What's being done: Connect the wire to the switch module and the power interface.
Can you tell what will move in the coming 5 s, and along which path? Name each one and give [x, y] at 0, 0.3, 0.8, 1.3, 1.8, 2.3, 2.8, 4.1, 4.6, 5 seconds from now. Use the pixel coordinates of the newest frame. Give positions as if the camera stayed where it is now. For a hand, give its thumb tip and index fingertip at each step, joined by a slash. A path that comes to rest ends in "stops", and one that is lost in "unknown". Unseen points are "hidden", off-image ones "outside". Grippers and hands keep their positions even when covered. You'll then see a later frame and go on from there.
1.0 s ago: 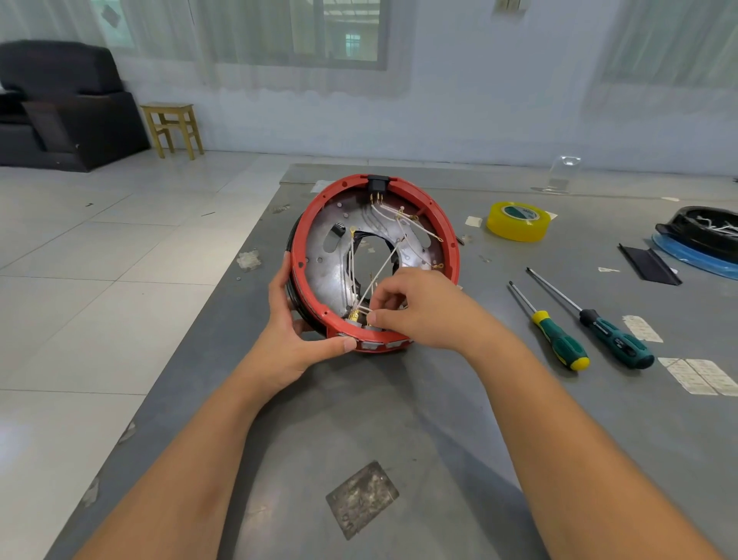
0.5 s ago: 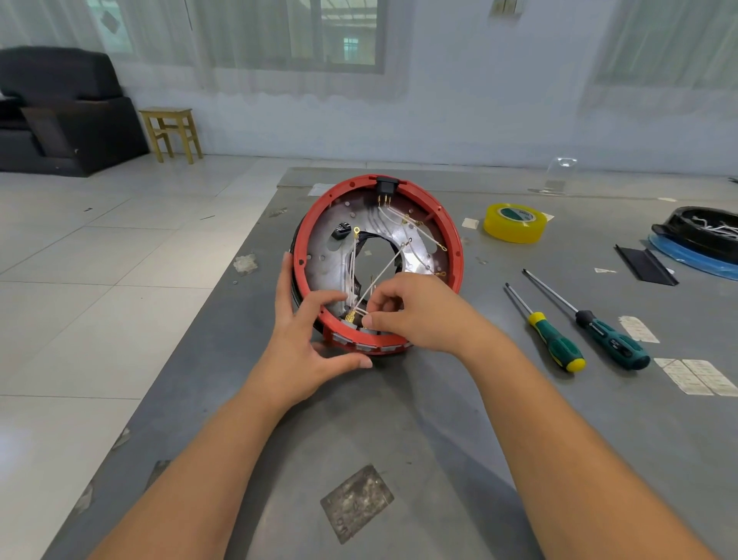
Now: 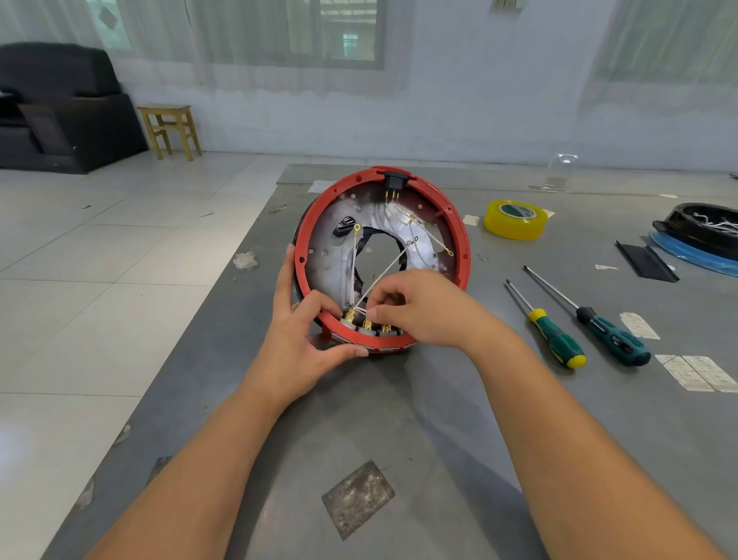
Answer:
left hand: [368, 348]/[342, 318] [367, 348]/[343, 318] [371, 352]/[346, 321] [372, 350]/[346, 319] [372, 353]/[346, 319] [383, 355]/[350, 318] [384, 353]/[345, 315] [391, 353]/[330, 319] [378, 354]/[325, 315] [396, 355]/[350, 306]
right hand: [370, 311]/[372, 315] [372, 304]/[371, 309] [370, 305]/[373, 312] [369, 311]/[377, 317] [370, 315]/[372, 317] [372, 316]/[376, 318] [372, 314]/[377, 318] [387, 315]/[385, 315] stops

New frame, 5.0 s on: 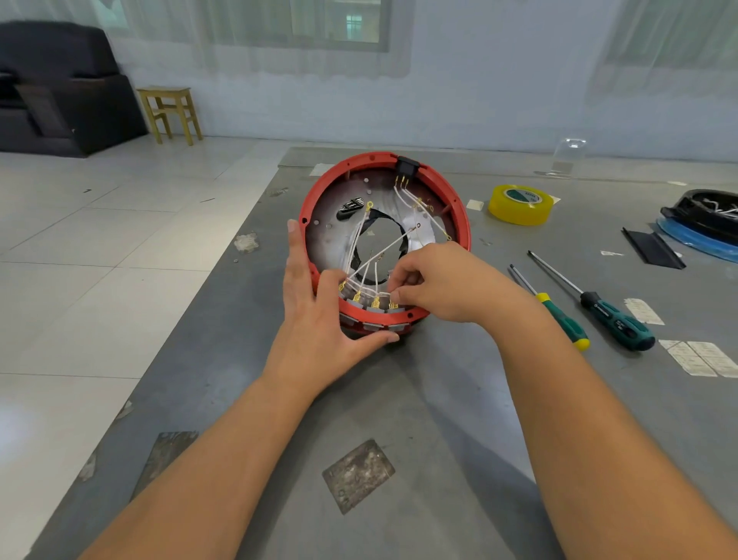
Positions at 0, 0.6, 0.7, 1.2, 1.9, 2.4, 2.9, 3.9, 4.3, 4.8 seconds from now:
round red appliance base with white wires: [384, 242] [384, 242] [385, 242] [383, 242] [378, 243] [382, 259] [379, 317] [373, 315] [378, 318] [388, 316]
pair of green-handled screwdrivers: [582, 311] [582, 311] [582, 311] [582, 311] [582, 311] [582, 311] [582, 311] [582, 311] [582, 311] [563, 313]
left hand: [398, 335]/[352, 286] [397, 331]/[343, 290] [398, 330]/[343, 289] [397, 330]/[342, 291] [396, 330]/[338, 291] [399, 333]/[333, 295] [389, 349]/[337, 328] [367, 343]/[358, 316] [367, 346]/[361, 308] [377, 344]/[366, 305]
right hand: [393, 292]/[389, 293] [392, 285]/[389, 293] [391, 284]/[389, 292] [391, 288]/[388, 295] [388, 293]/[386, 295] [405, 326]/[397, 299] [414, 340]/[399, 319] [393, 297]/[382, 291] [522, 277]/[543, 268] [545, 325]/[560, 322]

